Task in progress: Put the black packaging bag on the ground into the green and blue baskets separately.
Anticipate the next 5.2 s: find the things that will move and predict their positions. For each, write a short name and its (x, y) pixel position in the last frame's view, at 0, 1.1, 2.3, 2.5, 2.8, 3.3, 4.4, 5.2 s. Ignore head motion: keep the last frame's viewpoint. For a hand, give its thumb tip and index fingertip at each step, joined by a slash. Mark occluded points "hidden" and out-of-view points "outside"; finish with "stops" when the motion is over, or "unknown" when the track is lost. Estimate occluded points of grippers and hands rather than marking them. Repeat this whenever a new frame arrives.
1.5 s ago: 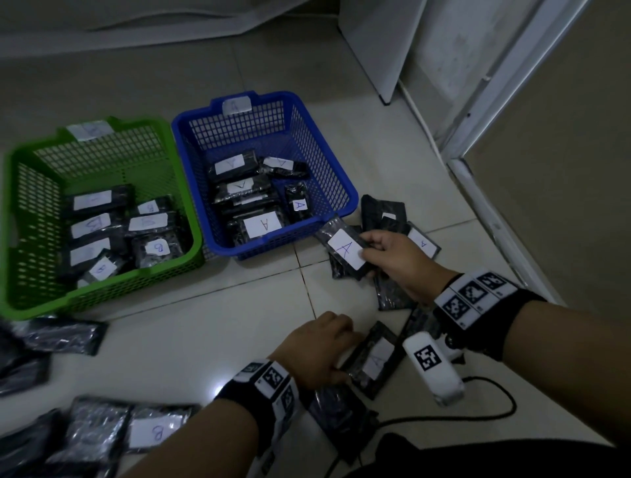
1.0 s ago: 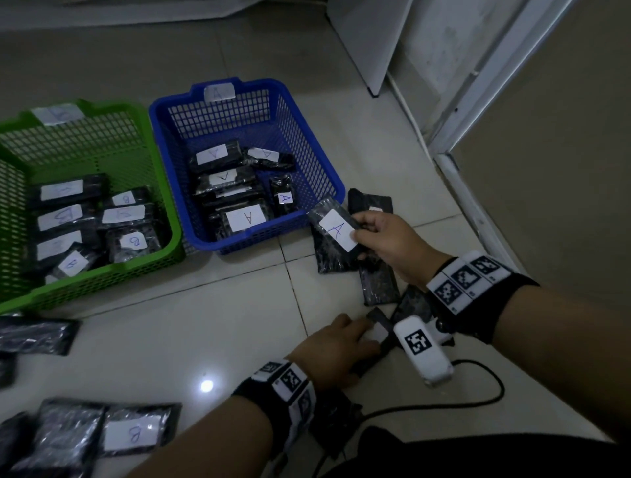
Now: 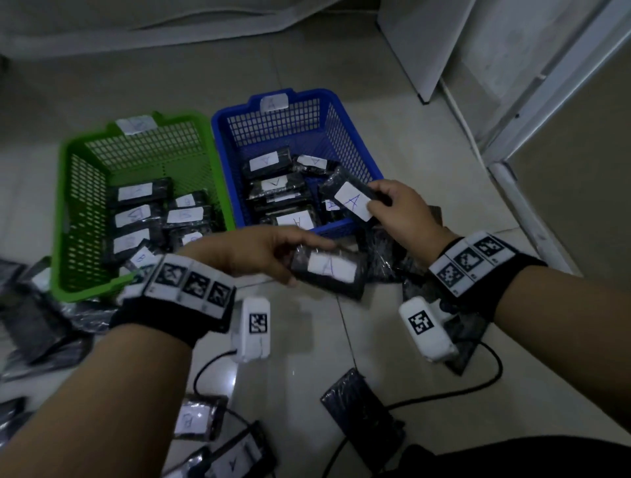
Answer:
black bag labeled A: (351, 197) (304, 222) (304, 222) (304, 222) hidden hidden hidden hidden
black bag labeled A: (330, 268) (277, 199) (277, 199) (277, 199) hidden hidden hidden hidden
black bag with blue letter A: hidden (379, 252) (300, 198) (264, 166) (267, 162) (285, 184) (273, 188) (273, 188)
black bag with pink letter A: hidden (422, 245) (353, 235) (332, 185) (297, 213) stops
narrow black bag labeled A: (426, 297) (426, 297) hidden hidden hidden hidden (401, 270) (312, 155)
small black bag labeled A: (459, 249) (459, 249) (459, 249) (459, 249) (459, 249) (459, 249) (454, 248) (351, 180)
left hand: (288, 283)/(328, 239) (373, 280)/(390, 258) (274, 185)/(268, 170) (243, 173)/(225, 147) (254, 168)/(239, 143) (267, 197)/(276, 176) (397, 267)/(388, 250) (303, 155)/(301, 131)
right hand: (367, 202)/(356, 192) (420, 262)/(417, 256) (381, 226)/(371, 219) (348, 195)/(353, 176) (311, 206)/(301, 192) (372, 206)/(361, 197) (464, 267)/(454, 247) (355, 184)/(358, 169)

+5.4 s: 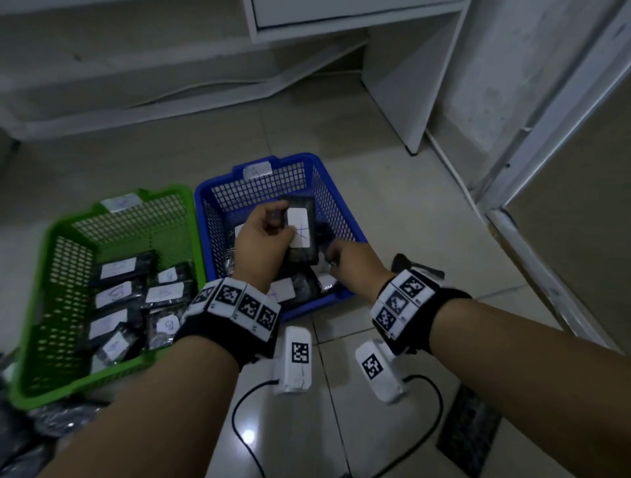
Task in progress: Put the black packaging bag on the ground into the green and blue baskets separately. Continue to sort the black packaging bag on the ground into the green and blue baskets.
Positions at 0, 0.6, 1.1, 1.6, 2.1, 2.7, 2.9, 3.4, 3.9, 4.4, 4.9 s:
narrow black bag labeled A: (300, 230) (333, 260) stops
small black bag labeled A: (324, 270) (314, 279) (305, 287) (305, 287) hidden hidden hidden hidden hidden hidden hidden
large black bag labeled A: hidden (406, 288) (439, 310) (497, 359) (357, 323) (279, 262) (283, 226) (284, 245) (285, 268) (286, 291) (286, 291)
black bag with square white label: (469, 430) (469, 430) (469, 430) (463, 415) (361, 406) (259, 316) (250, 280) (245, 214) (252, 219) stops
left hand: (295, 227)/(290, 206) (332, 268)/(328, 254) (422, 369)/(427, 361) (456, 448)/(438, 422) (341, 399)/(344, 387) (230, 316)/(218, 287) (210, 287)/(199, 267) (212, 220)/(204, 202) (217, 249)/(228, 239) outside/(78, 466) outside
right hand: (338, 266)/(330, 261) (406, 303)/(418, 264) (457, 307)/(456, 312) (519, 361)/(514, 365) (382, 310)/(385, 313) (309, 253)/(302, 251) (315, 233)/(301, 221) (279, 223)/(275, 218) (276, 236)/(260, 231) (141, 447)/(111, 425) outside

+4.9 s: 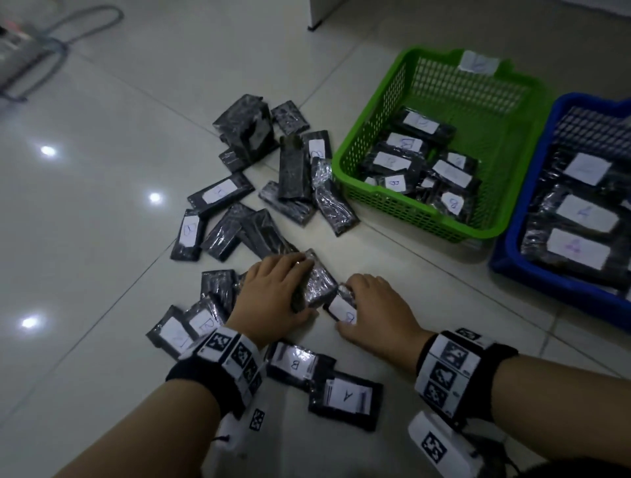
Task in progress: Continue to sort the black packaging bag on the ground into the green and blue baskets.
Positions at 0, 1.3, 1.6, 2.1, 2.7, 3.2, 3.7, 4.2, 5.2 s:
shiny bag labeled B: (314, 279) (390, 134) (391, 173) stops
small black bag with white label: (342, 306) (396, 182) hidden hidden hidden hidden hidden hidden hidden
long black bag labeled A: (293, 168) (293, 168) (293, 167) (294, 166) (277, 193) (320, 173) (399, 169) (449, 143) outside
long glossy black bag labeled B: (333, 202) (333, 202) (333, 202) (333, 202) (325, 188) (376, 155) (453, 158) (444, 199) (444, 199)
left hand: (314, 315)/(310, 263) (363, 127)/(362, 128) (332, 156)/(338, 144) (307, 196)/(282, 171) (270, 220)/(266, 207) (296, 192)/(295, 168) (370, 166)/(368, 152) (426, 145)/(419, 132) outside
right hand: (337, 321)/(347, 296) (415, 120)/(404, 132) (394, 171)/(400, 161) (385, 186)/(373, 182) (338, 231)/(330, 221) (381, 167)/(389, 143) (464, 168)/(470, 148) (496, 193)/(488, 181) outside

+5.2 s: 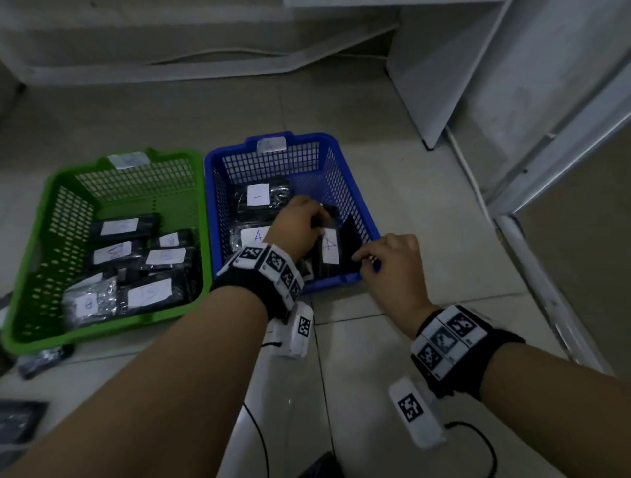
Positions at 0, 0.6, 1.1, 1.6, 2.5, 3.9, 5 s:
flat black bag labeled A: hidden hidden outside (163, 438) (152, 296) (259, 202) (259, 202)
glossy black bag labeled A: hidden outside outside (203, 394) (211, 278) (246, 272) (246, 272)
left hand: (319, 233)/(323, 224) (247, 411)/(259, 405) outside (156, 424)/(149, 421) (122, 285)/(105, 270) (181, 221)/(199, 210) outside
right hand: (369, 264)/(356, 259) (314, 452)/(308, 436) (276, 476)/(262, 450) (203, 373)/(182, 366) (243, 268)/(231, 256) (248, 261)/(238, 248) outside

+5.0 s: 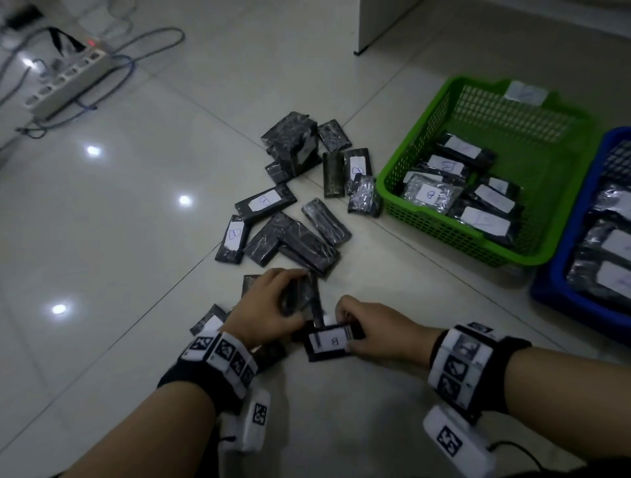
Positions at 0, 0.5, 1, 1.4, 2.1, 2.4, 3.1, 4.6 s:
flat black bag labeled B: (330, 341) (393, 226) (456, 147) (495, 145) hidden hidden hidden hidden
black bag labeled B: (301, 296) (336, 196) (392, 120) (421, 130) (465, 154) (449, 155) (445, 152) hidden
long black bag labeled B: (307, 246) hidden hidden hidden hidden hidden (314, 245) (419, 145)
slim glossy black bag: (326, 222) hidden hidden hidden hidden hidden (324, 221) (456, 167)
left hand: (304, 314)/(306, 276) (334, 194)/(335, 189) (375, 122)/(379, 119) (402, 131)/(396, 114) (444, 147)/(449, 134) (369, 169)/(381, 166) (332, 260)/(311, 218) (423, 146)/(410, 138)
right hand: (346, 346)/(343, 325) (411, 227)/(414, 210) (479, 145)/(486, 134) (518, 143)/(525, 131) (470, 162)/(477, 150) (457, 155)/(458, 145) (338, 240)/(318, 216) (471, 164)/(470, 157)

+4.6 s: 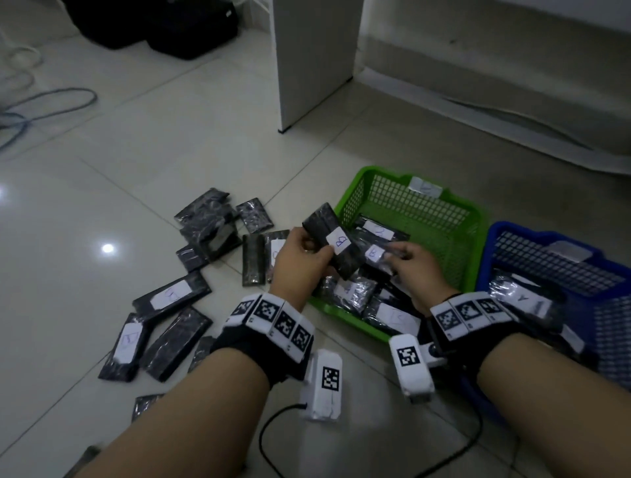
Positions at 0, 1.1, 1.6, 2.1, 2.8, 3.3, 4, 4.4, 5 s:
long black bag labeled B: (333, 239) (367, 255) stops
small shiny bag labeled B: hidden (283, 285) (195, 325) (183, 311) (305, 253) (377, 278) (411, 285) (428, 288) (428, 288)
black bag labeled A: hidden hidden (216, 367) (217, 320) (362, 255) (438, 269) (568, 314) (552, 294) (543, 301)
left hand: (334, 246)/(322, 238) (288, 294)/(274, 289) (203, 329)/(200, 321) (186, 322)/(166, 283) (290, 257)/(291, 236) (364, 265)/(375, 254) (471, 312)/(474, 294) (489, 318)/(493, 286) (384, 297)/(403, 295)
right hand: (384, 255)/(384, 247) (331, 295)/(318, 289) (251, 370)/(246, 350) (243, 315)/(240, 306) (383, 254)/(384, 242) (463, 265)/(468, 258) (597, 318)/(613, 315) (567, 299)/(577, 288) (500, 315)/(517, 288)

